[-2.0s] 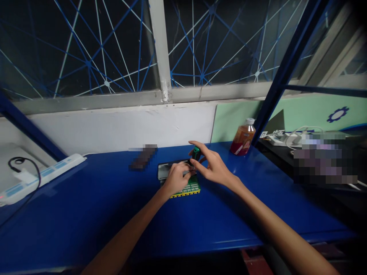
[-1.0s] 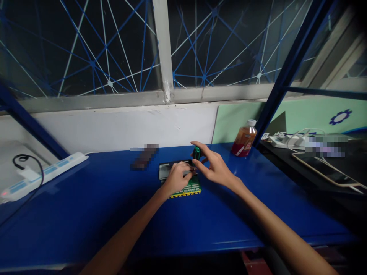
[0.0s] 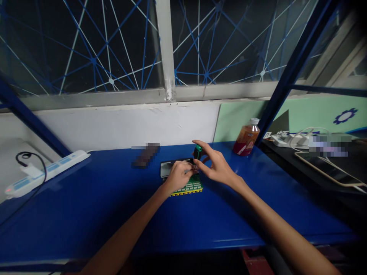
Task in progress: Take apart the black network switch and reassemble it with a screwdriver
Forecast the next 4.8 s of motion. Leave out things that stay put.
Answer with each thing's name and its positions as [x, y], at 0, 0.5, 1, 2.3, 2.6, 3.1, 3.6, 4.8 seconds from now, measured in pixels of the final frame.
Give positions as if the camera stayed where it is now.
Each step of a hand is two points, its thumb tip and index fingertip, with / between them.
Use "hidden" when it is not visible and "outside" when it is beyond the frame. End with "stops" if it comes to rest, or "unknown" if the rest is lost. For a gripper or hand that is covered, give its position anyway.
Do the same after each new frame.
green-handled screwdriver: [197, 155] [197, 155] [201, 152] [210, 147] [212, 145] [214, 144] [214, 145] [171, 156]
left hand: [197, 170]/[200, 174] [196, 170]/[200, 174] [198, 171]/[200, 171] [202, 176]/[201, 174] [201, 172]/[200, 173] [200, 170]/[199, 172] [199, 170]/[199, 172] [173, 175]/[175, 174]
right hand: [198, 162]/[194, 142] [198, 160]/[194, 143] [199, 157]/[198, 140] [208, 150]/[211, 132] [211, 147]/[216, 129] [212, 145]/[218, 128] [212, 146]/[218, 128] [171, 162]/[168, 144]

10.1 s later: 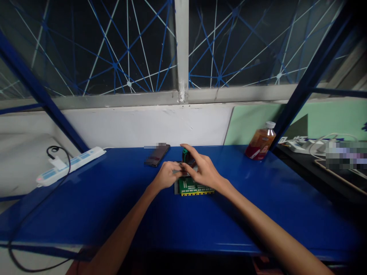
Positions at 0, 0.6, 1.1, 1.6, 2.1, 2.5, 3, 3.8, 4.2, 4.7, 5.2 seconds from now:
green-handled screwdriver: [185, 157] [186, 158] [185, 159] [189, 156] [230, 157] [226, 165] stops
left hand: [188, 171]/[187, 178] [186, 173]/[188, 174] [187, 172]/[186, 178] [188, 174]/[189, 172] [184, 177]/[187, 175] [183, 175]/[185, 176] [178, 182]/[178, 175] [179, 197]/[180, 178] [184, 197]/[183, 179] stops
right hand: [187, 165]/[182, 145] [186, 166]/[184, 144] [185, 167]/[183, 145] [185, 163]/[189, 141] [226, 155]/[228, 147] [221, 163]/[223, 154] [220, 164]/[223, 154] [225, 161]/[231, 152] [209, 192]/[210, 174] [210, 195]/[208, 175] [211, 192]/[208, 175]

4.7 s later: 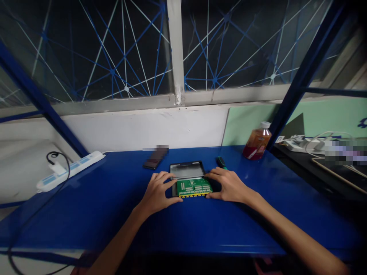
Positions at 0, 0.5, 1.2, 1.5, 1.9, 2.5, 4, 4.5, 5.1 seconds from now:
black switch base with green circuit board: [193, 187] [192, 186] [190, 179] [190, 179] [189, 177] [189, 172] stops
black switch cover: [187, 170] [187, 170] [187, 170] [187, 170] [187, 170] [187, 170] [187, 170] [190, 162] [191, 161]
left hand: [182, 200]/[179, 182] [181, 201]/[180, 182] [173, 181]/[172, 179] [173, 181]/[170, 182] [173, 182]/[170, 184] [172, 177]/[172, 182] [174, 179]/[171, 181] [179, 183]/[179, 168] [179, 181]/[177, 168]
right hand: [207, 196]/[205, 176] [208, 193]/[206, 177] [207, 172]/[210, 179] [207, 180]/[210, 182] [206, 178]/[212, 186] [206, 174]/[209, 178] [204, 171]/[209, 180] stops

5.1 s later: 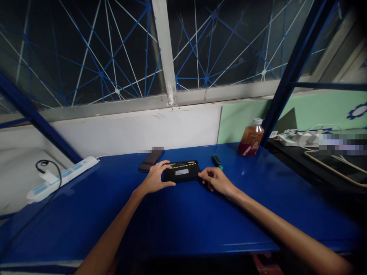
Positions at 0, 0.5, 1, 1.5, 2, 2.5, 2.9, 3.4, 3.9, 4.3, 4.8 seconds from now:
left hand: [174, 183]/[172, 170] [174, 182]/[172, 168] [174, 181]/[173, 168] [173, 181]/[172, 167] [175, 182]/[173, 168] [177, 185]/[174, 170] [176, 189]/[175, 169] [174, 191]/[175, 172] [176, 194]/[176, 173] stops
right hand: [198, 173]/[204, 180] [198, 172]/[204, 181] [198, 173]/[204, 182] [198, 174]/[203, 182] [199, 173]/[205, 181] [201, 174]/[206, 181] [202, 175]/[207, 183] [204, 173]/[205, 174] [205, 173]/[206, 171] stops

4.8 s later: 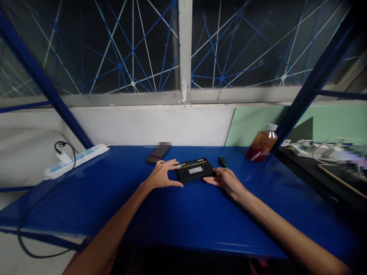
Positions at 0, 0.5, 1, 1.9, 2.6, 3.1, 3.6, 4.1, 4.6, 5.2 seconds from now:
black switch base with green circuit board: [195, 170] [194, 171] [189, 174] stops
left hand: [183, 188]/[183, 169] [184, 187]/[182, 167] [180, 187]/[179, 170] [173, 187]/[175, 169] [174, 184]/[174, 169] [176, 182]/[175, 168] [176, 182]/[174, 169] [176, 183]/[175, 168] stops
right hand: [212, 170]/[213, 170] [211, 168]/[211, 170] [204, 180]/[210, 181] [204, 188]/[201, 169] [203, 185]/[201, 167] [203, 184]/[202, 167] [204, 185]/[202, 168] [204, 184]/[202, 166] [201, 185]/[198, 167] [200, 186]/[203, 167]

